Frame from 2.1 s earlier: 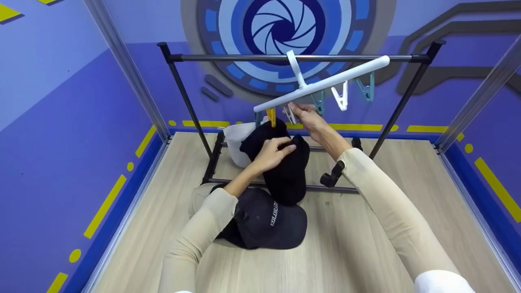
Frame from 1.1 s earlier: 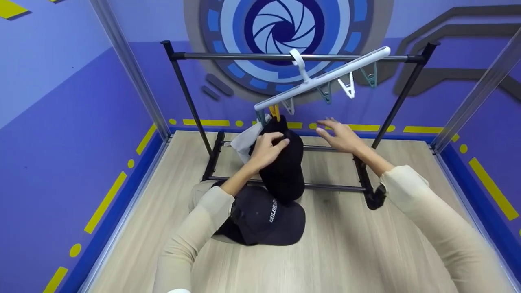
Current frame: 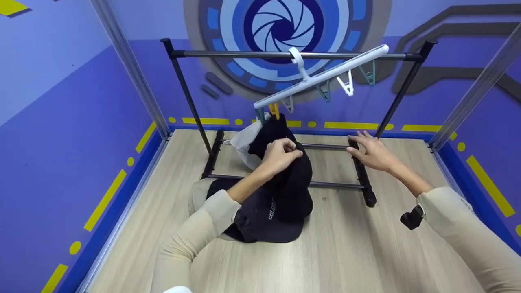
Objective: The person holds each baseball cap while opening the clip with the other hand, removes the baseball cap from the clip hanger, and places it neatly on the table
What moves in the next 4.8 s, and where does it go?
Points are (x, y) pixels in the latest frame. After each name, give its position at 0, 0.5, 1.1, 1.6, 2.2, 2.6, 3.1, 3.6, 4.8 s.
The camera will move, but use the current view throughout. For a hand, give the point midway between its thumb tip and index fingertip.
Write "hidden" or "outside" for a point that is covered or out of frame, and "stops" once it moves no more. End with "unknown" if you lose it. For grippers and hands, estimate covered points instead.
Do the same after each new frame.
plain black baseball cap: (292, 186) (298, 199) (297, 205) (295, 213) stops
dark navy cap with white logo: (271, 132) (271, 132) (271, 132) (271, 132) (271, 132) (271, 132) (271, 132) (283, 134) (281, 144)
left hand: (302, 156) (306, 173) (290, 179) (274, 194) (266, 201) (263, 190) (261, 148) (272, 129) (281, 132)
right hand: (350, 146) (351, 153) (350, 157) (350, 160) (349, 163) (347, 164) (335, 154) (317, 145) (284, 118)

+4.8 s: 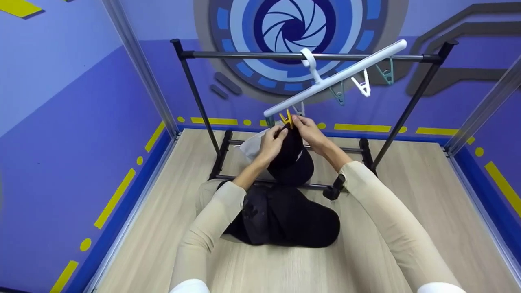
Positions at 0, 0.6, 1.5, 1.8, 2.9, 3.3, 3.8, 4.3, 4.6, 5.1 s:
dark navy cap with white logo: (291, 157) (291, 159) (291, 160) (293, 162) (295, 152) (301, 151) (310, 176) (320, 203) (323, 211) (326, 219)
white clip hanger: (335, 79) (336, 79) (339, 79) (344, 77) (348, 81) stops
left hand: (290, 134) (290, 134) (292, 137) (297, 141) (293, 127) (297, 125) (315, 147) (326, 178) (318, 185) (311, 202)
right hand: (293, 120) (288, 120) (292, 116) (294, 116) (322, 128) (340, 137) (354, 149) (359, 157) (360, 160) (359, 162)

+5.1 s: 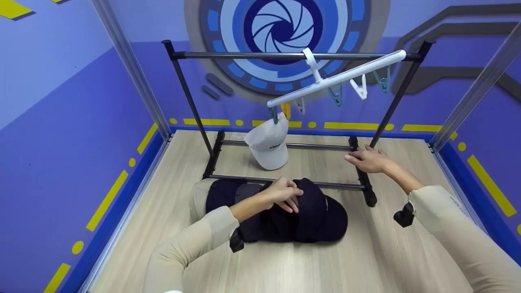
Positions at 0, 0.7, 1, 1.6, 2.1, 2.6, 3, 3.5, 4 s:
white baseball cap: (269, 144) (269, 144) (269, 144) (269, 144) (270, 142) (272, 144) (274, 148) (277, 151) (278, 151)
left hand: (303, 198) (293, 202) (293, 202) (276, 148) (277, 120) (278, 131) (279, 138) (282, 142) (286, 141)
right hand: (348, 158) (343, 163) (344, 165) (337, 168) (328, 166) (310, 146) (297, 127) (285, 124) (285, 126)

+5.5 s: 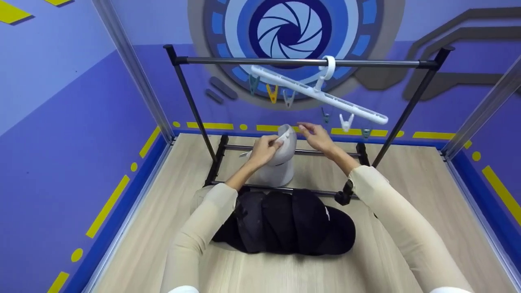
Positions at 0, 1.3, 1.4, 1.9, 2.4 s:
white baseball cap: (279, 158) (292, 150) (297, 151) (326, 186) (342, 220)
left hand: (285, 146) (293, 126) (297, 127) (332, 159) (343, 197)
right hand: (300, 130) (356, 161) (359, 162) (371, 166) (376, 173)

